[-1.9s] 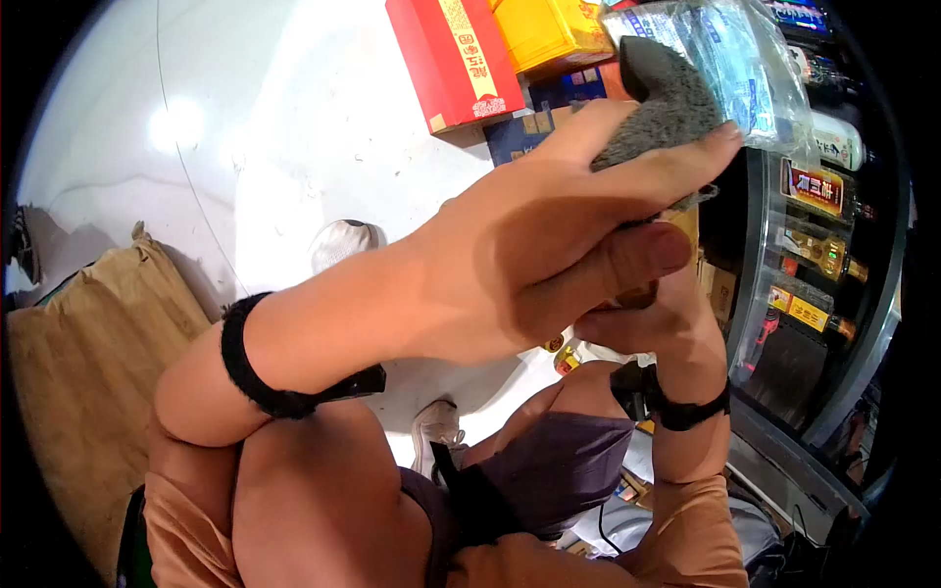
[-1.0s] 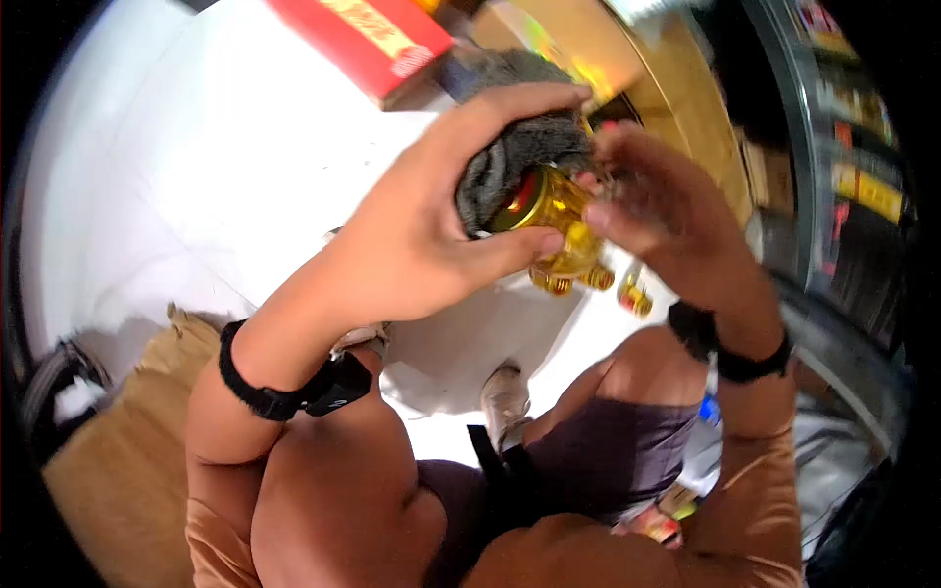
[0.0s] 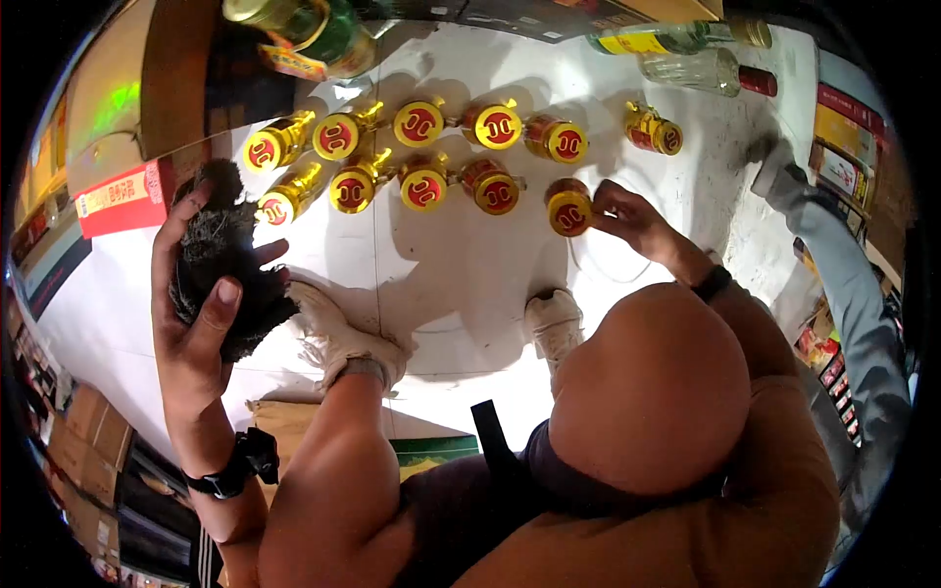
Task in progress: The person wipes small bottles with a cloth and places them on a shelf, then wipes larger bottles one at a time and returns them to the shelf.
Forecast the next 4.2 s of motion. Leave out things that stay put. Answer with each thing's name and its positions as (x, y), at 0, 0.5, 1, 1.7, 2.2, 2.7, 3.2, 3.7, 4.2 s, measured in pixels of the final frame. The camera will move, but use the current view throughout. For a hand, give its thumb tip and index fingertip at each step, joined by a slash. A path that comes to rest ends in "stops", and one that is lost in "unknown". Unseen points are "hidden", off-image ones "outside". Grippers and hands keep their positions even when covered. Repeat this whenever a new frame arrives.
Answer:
dark gray cloth: (228, 265) (246, 292) (231, 315) (164, 384) hidden (141, 525) hidden (75, 477) (118, 529)
small gold-lidded glass bottle: (569, 207) (553, 190) stops
small gold-lidded glass bottle: (653, 132) (653, 132) (651, 132) (747, 81) hidden (56, 447) hidden hidden (54, 448)
left hand: (231, 271)/(208, 187) (248, 300)/(225, 226) (229, 327)/(216, 251) (155, 408)/(140, 304) unknown
right hand: (591, 223)/(590, 212) (574, 202)/(571, 198) (663, 143)/(664, 110) (723, 144)/(761, 30) unknown

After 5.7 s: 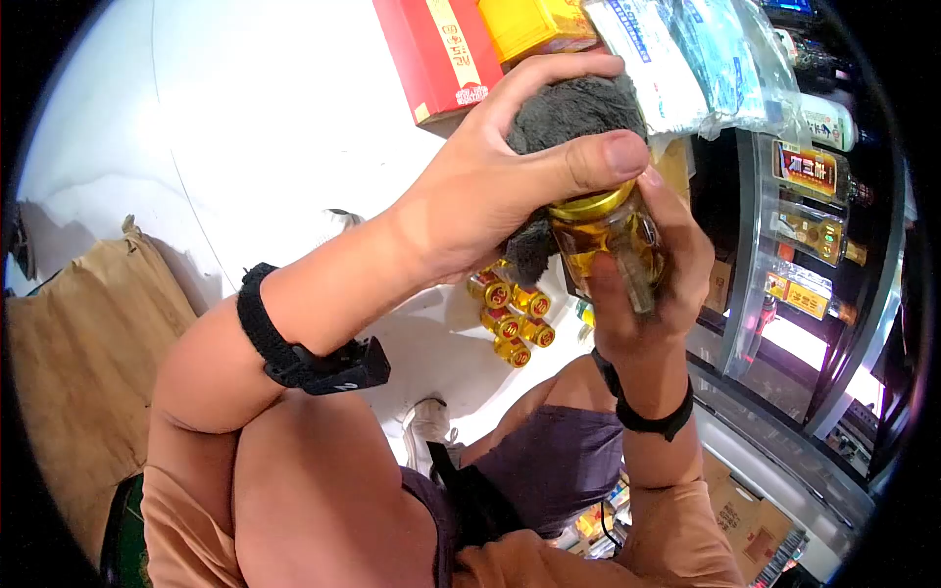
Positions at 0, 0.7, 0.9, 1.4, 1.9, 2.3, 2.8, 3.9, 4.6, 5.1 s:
dark gray cloth: (573, 118) (579, 104) (597, 53) (606, 7) (646, 42) (606, 152) (599, 219) (664, 115) (624, 217) (584, 233)
small gold-lidded glass bottle: (606, 243) (674, 190) (660, 176) (672, 157) (646, 191) (609, 220) (647, 226) (548, 355) stops
left hand: (646, 148)/(615, 72) (620, 72)/(642, 65) (627, 104)/(641, 72) (625, 97)/(652, 36) (684, 214)/(704, 83) (640, 196)/(648, 126) (667, 179)/(640, 138) (641, 126)/(683, 112) (619, 239)/(642, 191) (598, 257)/(591, 196)
right hand: (570, 244)/(639, 169) (618, 291)/(704, 122) (584, 220)/(697, 122) (677, 138)/(717, 120) (625, 157)/(642, 125) (542, 234)/(658, 144) (655, 226)/(649, 197) (539, 367)/(555, 350) (628, 365)/(631, 361) (666, 362)/(668, 360)

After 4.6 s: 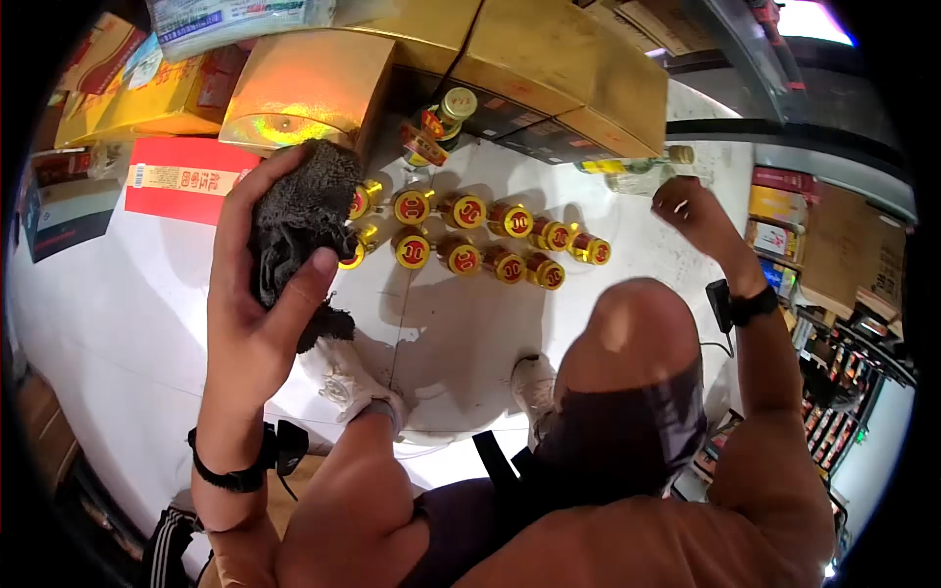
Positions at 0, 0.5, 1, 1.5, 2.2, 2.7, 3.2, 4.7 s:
dark gray cloth: (301, 228) (299, 297) (290, 275) (285, 123) (335, 56) (333, 45) (331, 51) (303, 83)
left hand: (329, 251)/(295, 153) (308, 333)/(272, 247) (279, 311)/(241, 241) (287, 168)/(224, 64) (372, 70)/(389, 8) (367, 73)/(379, 7) (361, 69)/(367, 7) (351, 282)/(329, 235)
right hand: (660, 207)/(661, 197) (703, 167)/(704, 160) (540, 180)/(524, 133) (585, 221)/(583, 196) (586, 260)/(590, 233) unknown

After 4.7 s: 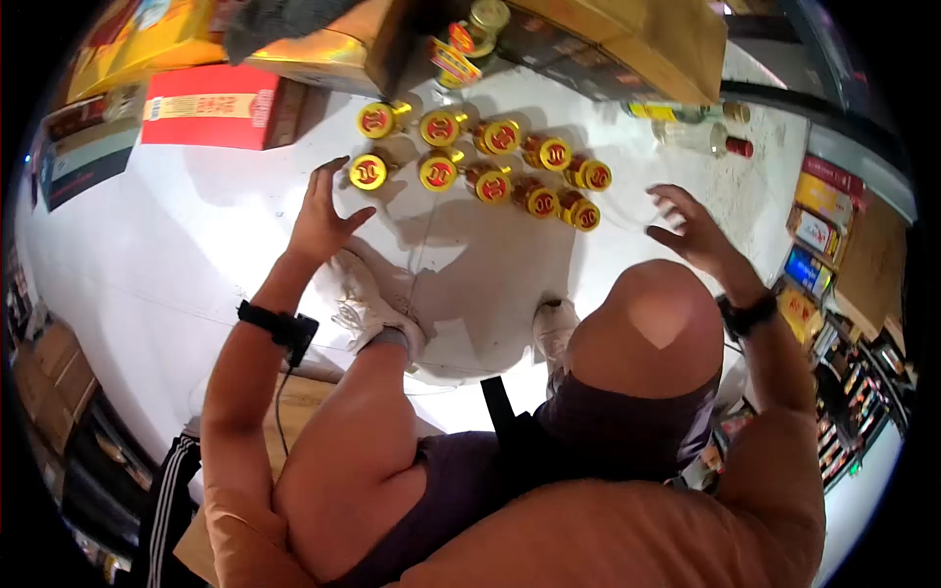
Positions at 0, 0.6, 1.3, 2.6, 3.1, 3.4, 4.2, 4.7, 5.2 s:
small gold-lidded glass bottle: (579, 212) (581, 213) (630, 234) hidden hidden hidden hidden hidden hidden
small gold-lidded glass bottle: (370, 169) (381, 165) (363, 214) hidden hidden hidden hidden hidden hidden
left hand: (368, 204)/(347, 154) (393, 178)/(382, 144) (367, 232)/(364, 199) unknown
right hand: (651, 232)/(652, 188) (568, 225)/(585, 190) (616, 245)/(633, 215) unknown

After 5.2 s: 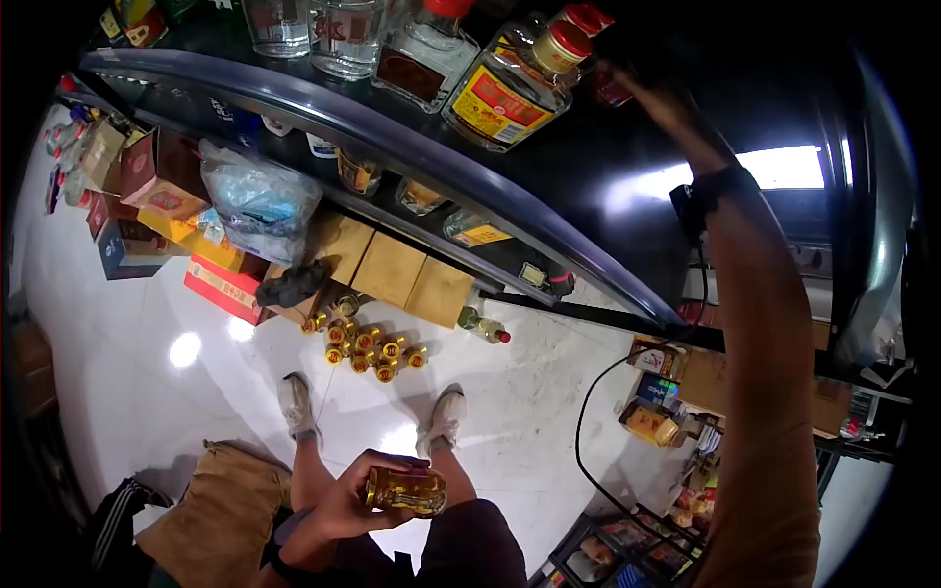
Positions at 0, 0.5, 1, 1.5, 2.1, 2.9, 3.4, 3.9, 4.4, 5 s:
small gold-lidded glass bottle: (612, 84) (608, 65) (622, 63) (622, 63) (622, 63) hidden hidden hidden hidden hidden
small gold-lidded glass bottle: (404, 491) (440, 493) (484, 437) (663, 184) (636, 155) (603, 95) hidden hidden hidden hidden
left hand: (413, 514)/(406, 464) (442, 519)/(440, 468) (491, 465)/(488, 393) (657, 215)/(646, 134) (610, 175)/(614, 126) (408, 465)/(410, 456) (324, 421)/(320, 409) (328, 367)/(326, 343) (344, 358)/(337, 340) (347, 352)/(329, 337)
right hand: (614, 65)/(615, 42) (598, 48)/(604, 25) (611, 273)/(635, 190) (663, 212)/(647, 148) (618, 166)/(626, 124) (633, 121)/(645, 94) (532, 360)/(538, 323) (404, 366)/(410, 343) (403, 353)/(412, 345) (406, 354)/(425, 346)

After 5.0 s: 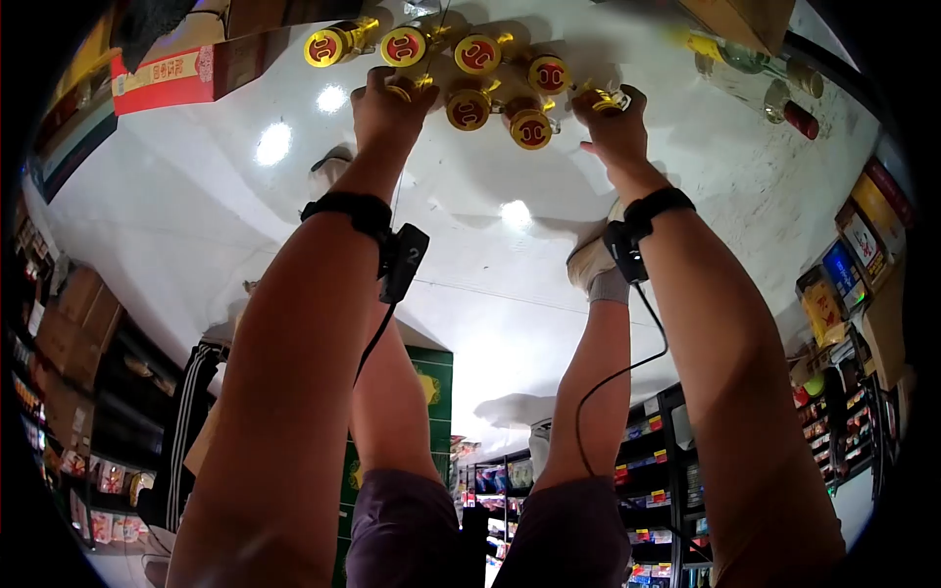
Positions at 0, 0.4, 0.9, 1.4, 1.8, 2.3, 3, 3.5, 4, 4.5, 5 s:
small gold-lidded glass bottle: (406, 91) (376, 144) hidden hidden hidden hidden hidden hidden hidden hidden hidden
small gold-lidded glass bottle: (603, 103) (650, 153) hidden hidden hidden hidden hidden hidden hidden hidden hidden
left hand: (433, 91)/(389, 68) (381, 119)/(372, 116) unknown
right hand: (576, 95)/(614, 84) (632, 154)/(663, 126) unknown

